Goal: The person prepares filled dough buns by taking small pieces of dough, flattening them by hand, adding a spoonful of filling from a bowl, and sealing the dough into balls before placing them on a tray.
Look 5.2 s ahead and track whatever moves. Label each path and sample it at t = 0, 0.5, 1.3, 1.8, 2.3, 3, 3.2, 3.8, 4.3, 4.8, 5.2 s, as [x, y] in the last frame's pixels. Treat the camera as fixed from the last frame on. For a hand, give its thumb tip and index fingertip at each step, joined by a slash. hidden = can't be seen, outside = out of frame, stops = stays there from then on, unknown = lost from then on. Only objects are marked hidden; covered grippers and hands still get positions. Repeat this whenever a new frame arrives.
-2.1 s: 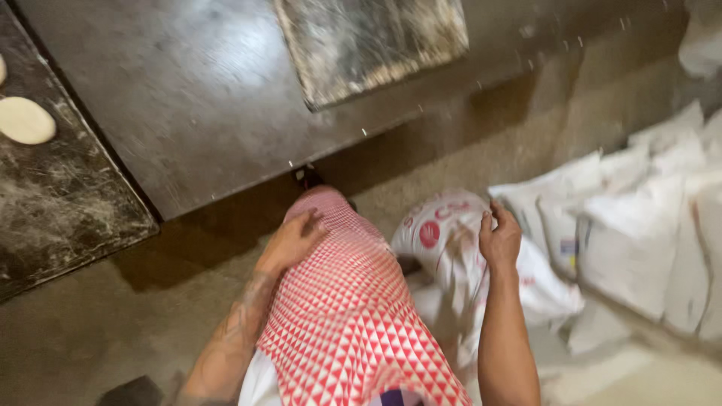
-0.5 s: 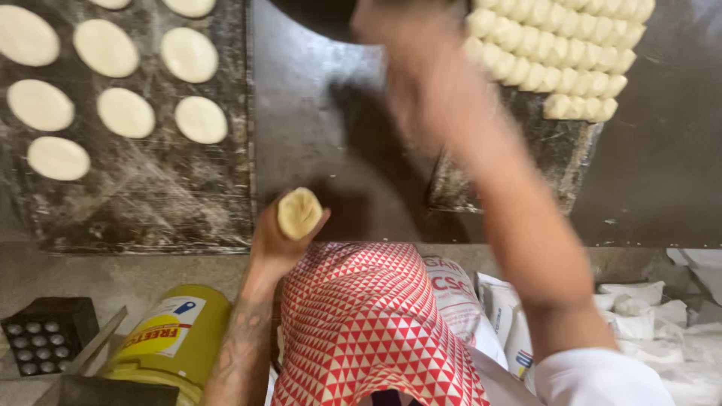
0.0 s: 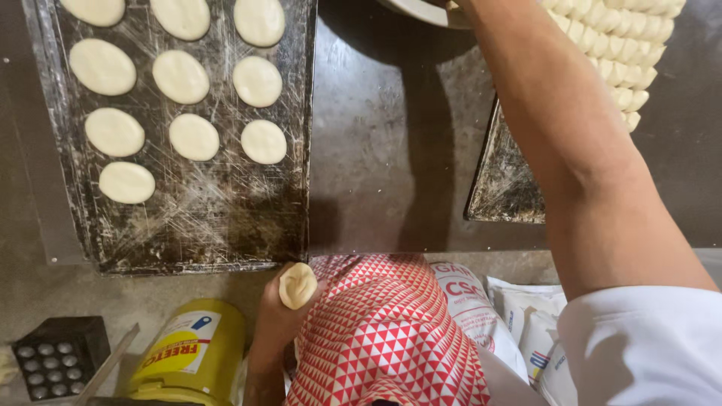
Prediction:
pale dough piece: [297, 285] [349, 180] [286, 213] [405, 211] [545, 275] [398, 270] [405, 273] [335, 226] [451, 202] [445, 191] [451, 198]
left hand: [324, 287]/[310, 278] [377, 192]/[361, 174] [316, 206]/[300, 182] [430, 181]/[404, 150] [529, 212]/[518, 180] [385, 153]/[406, 151] [397, 221]/[426, 177] [348, 189]/[346, 205] [429, 177]/[403, 144] [420, 173]/[421, 165] [381, 203]/[369, 180]

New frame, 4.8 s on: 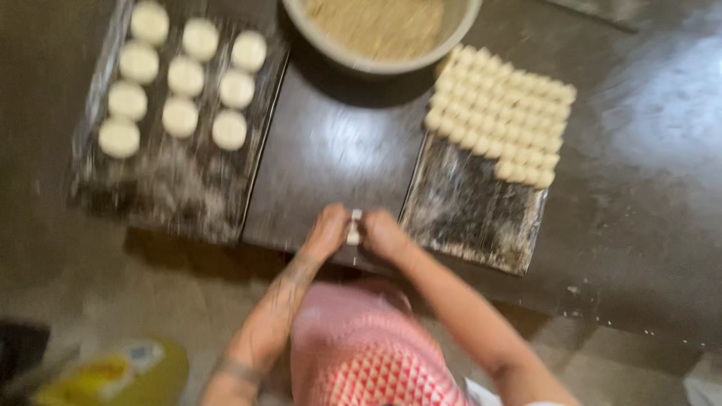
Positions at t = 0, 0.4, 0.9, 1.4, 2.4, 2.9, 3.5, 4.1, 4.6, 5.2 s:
pale dough piece: [354, 228] [359, 231] [365, 236] [174, 142] [169, 163] stops
pale dough piece: [504, 170] [504, 170] [504, 170] [504, 170] [485, 159] [432, 236] [311, 169] [225, 235] [291, 116] [335, 72]
left hand: [349, 224]/[350, 218] [309, 239]/[303, 221] [371, 236]/[368, 231] [220, 161]/[187, 134] [277, 258]/[284, 249] [416, 239]/[416, 232] [331, 202]/[329, 199] [256, 255]/[243, 251] [319, 144]/[306, 126] [361, 99]/[354, 79]
right hand: [365, 236]/[362, 232] [328, 187]/[337, 154] [405, 227]/[417, 203] [370, 233]/[381, 213] [481, 168]/[487, 159] [428, 249]/[433, 223] [346, 203]/[321, 165] [346, 82]/[343, 85] [381, 43]/[382, 56] [345, 78]/[343, 65]

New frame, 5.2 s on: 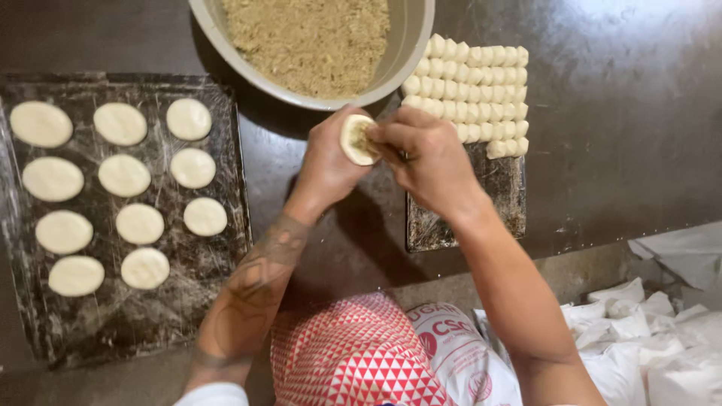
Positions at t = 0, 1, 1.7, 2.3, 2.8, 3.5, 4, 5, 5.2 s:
pale dough piece: [360, 139] [378, 272] [350, 268] [343, 266] [233, 266] [194, 245] [203, 251] stops
pale dough piece: [496, 150] [496, 150] [496, 150] [496, 150] [496, 150] [496, 150] [501, 148] [408, 227] [359, 218]
left hand: [384, 150]/[370, 124] [370, 236]/[374, 246] [339, 265]/[346, 256] [336, 260]/[335, 234] [230, 266]/[232, 246] [254, 263]/[207, 237] [324, 255]/[312, 236] [388, 225]/[389, 221] [361, 222]/[354, 221]
right hand: [372, 143]/[367, 128] [396, 279]/[387, 255] [360, 250]/[357, 242] [378, 225]/[373, 194] [397, 267]/[393, 248] [395, 270]/[395, 253] [491, 150]/[502, 137] [415, 229]/[407, 218] [389, 236]/[378, 204]

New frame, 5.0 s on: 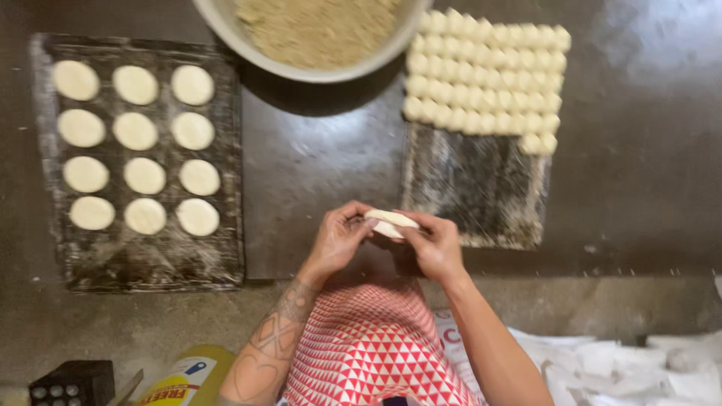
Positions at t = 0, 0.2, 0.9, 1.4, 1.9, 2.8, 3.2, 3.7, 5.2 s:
pale dough piece: [389, 222] [350, 212] [264, 262] [274, 242] [345, 132] [300, 196] [268, 219] [313, 120] [338, 234]
left hand: [374, 218]/[376, 215] [353, 211]/[346, 209] [275, 252]/[257, 241] [283, 234]/[270, 229] [350, 131]/[330, 116] [306, 192]/[294, 178] [279, 214]/[267, 203] [310, 117]/[295, 92] [329, 235]/[332, 230]
right hand: [401, 226]/[396, 214] [366, 228]/[358, 194] [370, 61]/[376, 55] [365, 76]/[379, 71] [352, 60]/[350, 62] [351, 74]/[344, 69] [337, 72]/[331, 73] [309, 111]/[307, 104] [342, 242]/[335, 236]

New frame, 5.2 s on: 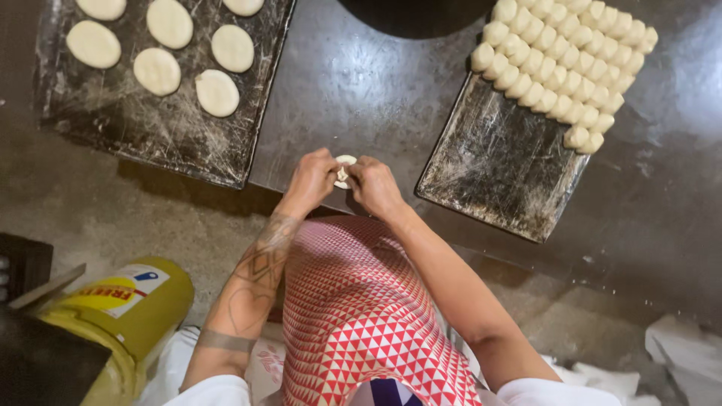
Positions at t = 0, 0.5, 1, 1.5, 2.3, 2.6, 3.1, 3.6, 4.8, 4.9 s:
pale dough piece: [344, 171] [331, 175] [317, 179] [103, 68] [46, 68] stops
pale dough piece: [576, 138] [576, 138] [576, 138] [576, 138] [539, 124] [485, 173] [392, 69] [220, 97] outside outside
left hand: [335, 168]/[340, 164] [287, 177]/[291, 158] [318, 180]/[322, 162] [165, 100]/[120, 60] [372, 182]/[376, 171] [453, 170]/[454, 159] [392, 111]/[384, 105] [264, 135]/[242, 120] outside outside
right hand: [349, 177]/[344, 168] [306, 131]/[322, 96] [397, 166]/[410, 143] [390, 174]/[400, 155] [532, 126]/[534, 124] [471, 188]/[473, 173] [396, 141]/[390, 104] outside outside outside

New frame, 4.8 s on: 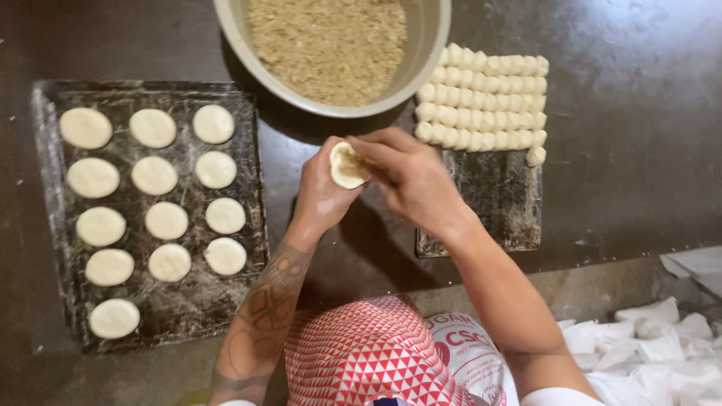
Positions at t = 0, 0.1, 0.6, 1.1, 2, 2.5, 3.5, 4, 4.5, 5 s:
pale dough piece: [349, 165] [358, 171] [304, 248] [287, 246] [400, 276] [374, 284] [307, 296] [273, 301] [162, 283] [154, 290]
left hand: [374, 174]/[357, 151] [373, 178]/[360, 154] [329, 251]/[314, 238] [319, 244]/[301, 231] [399, 259]/[405, 236] [373, 270]/[346, 248] [348, 277]/[348, 259] [270, 299]/[280, 283] [225, 287]/[169, 264] [190, 295]/[146, 277]
right hand: [368, 171]/[356, 146] [363, 185]/[358, 169] [372, 73]/[355, 58] [340, 73]/[339, 65] [398, 262]/[409, 254] [374, 279]/[365, 263] [342, 243]/[350, 210] [412, 268]/[413, 245] [396, 269]/[394, 247] [515, 184]/[519, 172]

